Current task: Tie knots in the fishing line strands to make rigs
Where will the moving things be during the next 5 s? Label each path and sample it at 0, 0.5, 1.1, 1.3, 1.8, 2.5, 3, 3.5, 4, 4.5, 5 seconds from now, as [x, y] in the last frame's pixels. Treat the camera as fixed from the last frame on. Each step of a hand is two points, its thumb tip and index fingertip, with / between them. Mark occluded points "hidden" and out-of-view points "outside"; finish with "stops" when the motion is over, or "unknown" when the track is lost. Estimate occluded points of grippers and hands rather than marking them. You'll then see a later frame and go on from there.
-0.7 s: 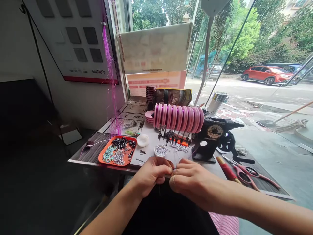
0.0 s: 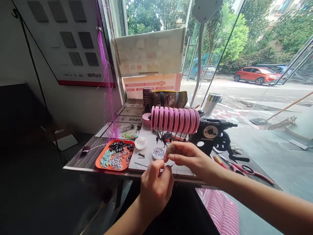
bunch of thin fishing line strands: [170, 165] [171, 172] [167, 166] [168, 166] [172, 174] [166, 168] [169, 173] [165, 172] [166, 169] [169, 176] [166, 174]
left hand: [167, 172]/[176, 169] [171, 174]/[164, 174] [167, 171]/[172, 170] [166, 174]/[174, 172] [171, 178]/[167, 179] [164, 174]/[169, 172] [169, 179]/[168, 181] [168, 174]/[169, 177] [166, 176]/[170, 180] [168, 181]/[165, 182] [168, 175]/[168, 181]
right hand: [165, 155]/[169, 159] [173, 187]/[176, 191] [166, 168]/[169, 174] [163, 158]/[168, 163] [172, 190]/[175, 194] [163, 161]/[169, 166] [170, 186]/[171, 191] [166, 181]/[170, 189] [162, 169]/[165, 173] [170, 194]/[169, 197] [165, 176]/[171, 183]

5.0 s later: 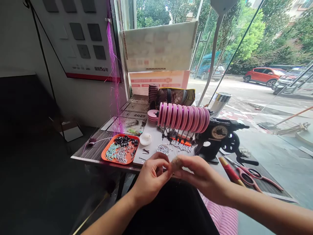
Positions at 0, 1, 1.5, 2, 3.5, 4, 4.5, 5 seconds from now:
bunch of thin fishing line strands: [172, 170] [175, 174] [169, 171] [173, 168] [180, 171] stops
left hand: [174, 171]/[174, 177] [174, 179]/[171, 180] [172, 174]/[173, 178] [170, 172]/[177, 174] [182, 173]/[181, 177] [182, 172]/[181, 176] [181, 171]/[184, 174] [181, 170]/[183, 174]
right hand: [173, 172]/[178, 179] [174, 191]/[175, 192] [171, 177]/[175, 186] [165, 159]/[172, 163] [178, 174]/[182, 173] [182, 173]/[181, 174] [187, 174]/[183, 176] [181, 172]/[183, 171]

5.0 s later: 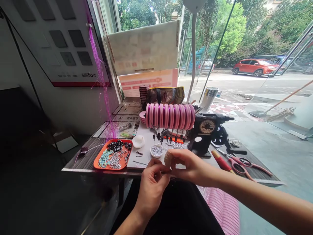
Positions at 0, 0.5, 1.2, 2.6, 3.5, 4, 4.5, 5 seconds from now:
bunch of thin fishing line strands: [171, 171] [171, 171] [174, 173] [177, 173] [177, 173] [178, 174] [178, 174] [170, 170]
left hand: [171, 171]/[174, 174] [172, 169]/[173, 175] [174, 175]/[174, 180] [178, 176]/[175, 178] [176, 176]/[177, 180] [177, 177]/[178, 182] [177, 175]/[177, 182] [172, 170]/[170, 175]
right hand: [171, 173]/[172, 172] [168, 175]/[174, 167] [181, 178]/[183, 180] [187, 180]/[185, 186] [187, 179]/[186, 179] [182, 179]/[182, 185] [187, 182]/[187, 188] [162, 169]/[164, 171]

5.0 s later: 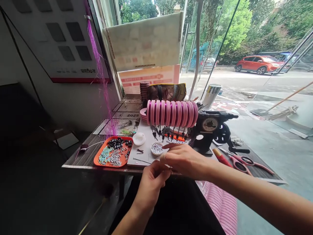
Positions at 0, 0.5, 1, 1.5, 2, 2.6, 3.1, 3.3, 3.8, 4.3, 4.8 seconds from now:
bunch of thin fishing line strands: [171, 168] [168, 161] [169, 162] [170, 166] [172, 167] [178, 170] [178, 172] [176, 171] [179, 174] [181, 172] [178, 172]
left hand: [172, 168]/[170, 173] [165, 164]/[170, 164] [170, 164]/[173, 168] [179, 170]/[173, 172] [175, 172]/[171, 170] [178, 175]/[177, 177] [179, 175]/[178, 176] [175, 174]/[176, 179] [179, 177]/[178, 178] [181, 178]/[179, 176] [179, 175]/[177, 177]
right hand: [163, 167]/[164, 169] [164, 146]/[162, 152] [164, 156]/[161, 157] [180, 173]/[175, 178] [178, 172]/[180, 180] [188, 186]/[192, 192] [196, 186]/[192, 193] [196, 195]/[193, 203] [192, 190]/[203, 201] [185, 176]/[183, 183] [188, 185]/[185, 193]

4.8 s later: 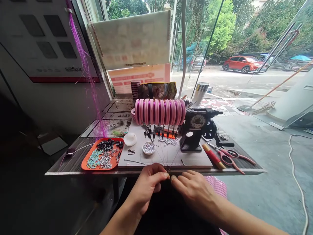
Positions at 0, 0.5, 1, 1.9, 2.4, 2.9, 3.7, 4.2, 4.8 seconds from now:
bunch of thin fishing line strands: [169, 171] [160, 169] [158, 162] [161, 167] [164, 170] [163, 170] [150, 166] [164, 172] [166, 177]
left hand: [169, 174]/[167, 176] [162, 167]/[162, 170] [156, 168]/[163, 165] [162, 173]/[158, 173] [165, 174]/[164, 177] [165, 173]/[164, 175] [154, 173]/[161, 171] [163, 176]/[161, 175] [166, 177]/[165, 180]
right hand: [178, 183]/[176, 191] [150, 162]/[150, 169] [149, 149]/[152, 157] [165, 174]/[165, 181] [167, 180]/[166, 179] [169, 199]/[178, 211] [137, 161]/[141, 163] [173, 181]/[174, 186] [166, 193]/[172, 205]

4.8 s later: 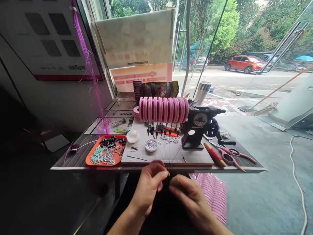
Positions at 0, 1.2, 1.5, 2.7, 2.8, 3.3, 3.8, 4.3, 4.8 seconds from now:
bunch of thin fishing line strands: [169, 172] [165, 169] [167, 171] [163, 172] [164, 172] [163, 169] [162, 165] [165, 171] [169, 171]
left hand: [168, 172]/[168, 174] [165, 169]/[163, 170] [167, 173]/[163, 171] [164, 174]/[167, 178] [165, 173]/[167, 178] [162, 170]/[164, 178] [160, 173]/[169, 169] [165, 172]/[163, 173] [169, 174]/[167, 173]
right hand: [169, 187]/[174, 198] [168, 174]/[167, 174] [165, 181]/[163, 179] [157, 169]/[164, 178] [157, 166]/[165, 174] [157, 160]/[160, 168] [152, 153]/[154, 159] [174, 171]/[174, 175] [164, 180]/[161, 175]

